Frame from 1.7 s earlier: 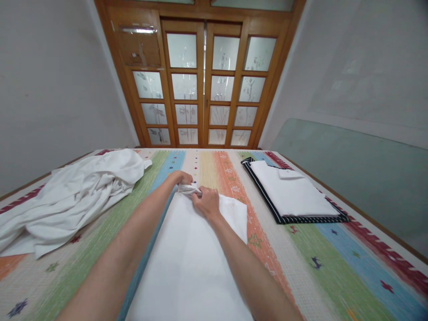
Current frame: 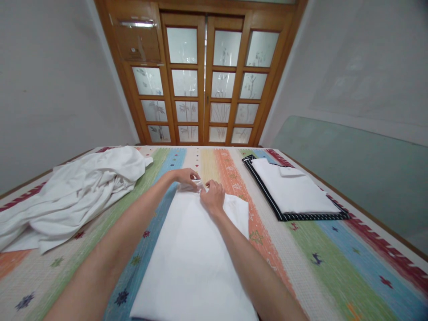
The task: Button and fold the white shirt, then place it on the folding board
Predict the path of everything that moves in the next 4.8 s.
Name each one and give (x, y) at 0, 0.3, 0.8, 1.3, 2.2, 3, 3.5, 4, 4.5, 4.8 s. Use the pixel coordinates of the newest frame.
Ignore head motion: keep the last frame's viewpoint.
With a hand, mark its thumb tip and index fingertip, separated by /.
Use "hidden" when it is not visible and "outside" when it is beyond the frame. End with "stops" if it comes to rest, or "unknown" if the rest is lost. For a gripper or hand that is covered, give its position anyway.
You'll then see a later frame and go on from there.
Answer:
folded white shirt: (198, 252) (198, 252) (200, 248) (207, 252) (207, 243) (206, 240) (202, 243) stops
left hand: (197, 190)/(199, 184) (197, 185)/(197, 184) (187, 180)/(183, 171) (195, 254)/(202, 225) unknown
right hand: (205, 188)/(206, 186) (208, 189)/(206, 189) (207, 188)/(204, 186) (207, 190)/(205, 187) (232, 198)/(234, 198) (226, 194)/(219, 186) (216, 221)/(221, 200) (214, 217)/(223, 198) (199, 295)/(193, 250) (218, 305)/(205, 264)

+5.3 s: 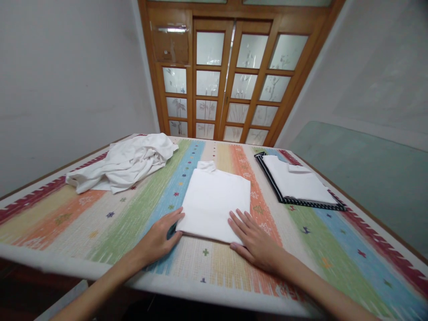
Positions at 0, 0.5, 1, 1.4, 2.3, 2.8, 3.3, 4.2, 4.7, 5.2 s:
left hand: (180, 231)/(185, 215) (176, 228)/(179, 222) (176, 229)/(185, 216) (183, 243)/(190, 221) (172, 242)/(178, 243) (184, 199)/(182, 198) (200, 196)/(198, 200) (202, 200)/(197, 208) stops

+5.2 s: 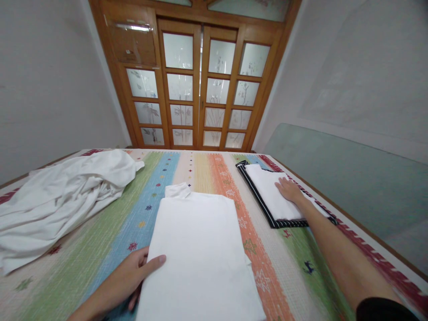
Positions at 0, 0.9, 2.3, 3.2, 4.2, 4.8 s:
folded white shirt: (197, 250) (197, 260) (249, 225) (297, 182) (287, 189) (289, 194)
left hand: (168, 257)/(167, 264) (156, 244)/(154, 238) (213, 219)/(206, 193) (270, 181)/(260, 167) (268, 197)/(252, 191) (225, 216)/(223, 201)
right hand: (277, 185)/(277, 181) (237, 240)/(232, 223) (270, 212)/(259, 196) (310, 180)/(310, 170) (302, 187)/(311, 177) (268, 192)/(273, 187)

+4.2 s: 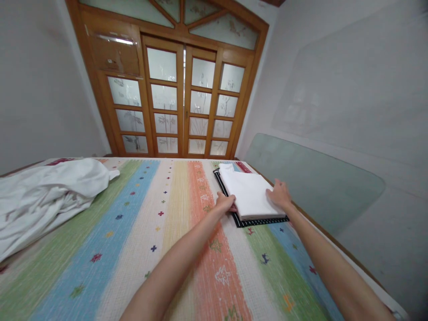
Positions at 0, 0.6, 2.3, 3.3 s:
white button-up shirt: (48, 194) (48, 194) outside (90, 223)
left hand: (237, 200)/(225, 195) (196, 220)/(196, 206) (42, 197)/(42, 202) (172, 235)/(179, 230)
right hand: (267, 189)/(274, 180) (239, 195)/(245, 191) (176, 208)/(178, 200) (179, 203)/(181, 194)

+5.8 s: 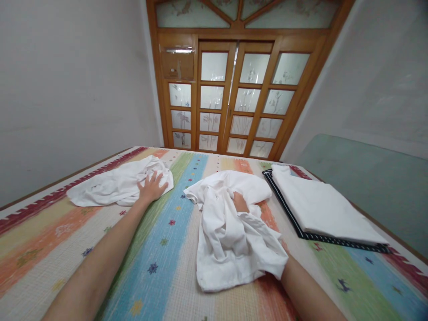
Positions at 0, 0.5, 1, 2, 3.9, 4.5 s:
white button-up shirt: hidden hidden (231, 253) (219, 223) (226, 277) (228, 256)
crumpled white garment: (122, 184) (101, 195) stops
left hand: (167, 182)/(163, 174) (176, 195)/(175, 181) (190, 198)/(193, 195) (155, 176)/(153, 164) (224, 197)/(222, 198) (184, 155)/(186, 154)

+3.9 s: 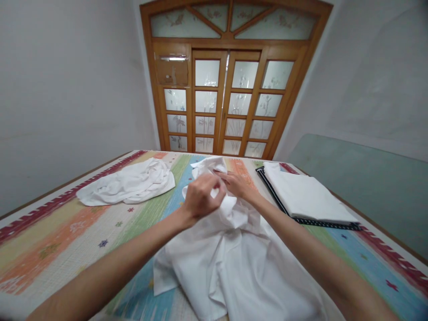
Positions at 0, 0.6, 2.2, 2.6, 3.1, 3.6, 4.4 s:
white button-up shirt: (227, 250) (228, 240) (226, 231) (228, 238) (219, 237) (226, 231) (227, 236)
left hand: (223, 187)/(221, 189) (186, 155)/(187, 155) (168, 154)/(163, 157) (175, 176)/(165, 179) (176, 162)/(174, 163) (206, 175)/(207, 175) (186, 183)/(185, 183)

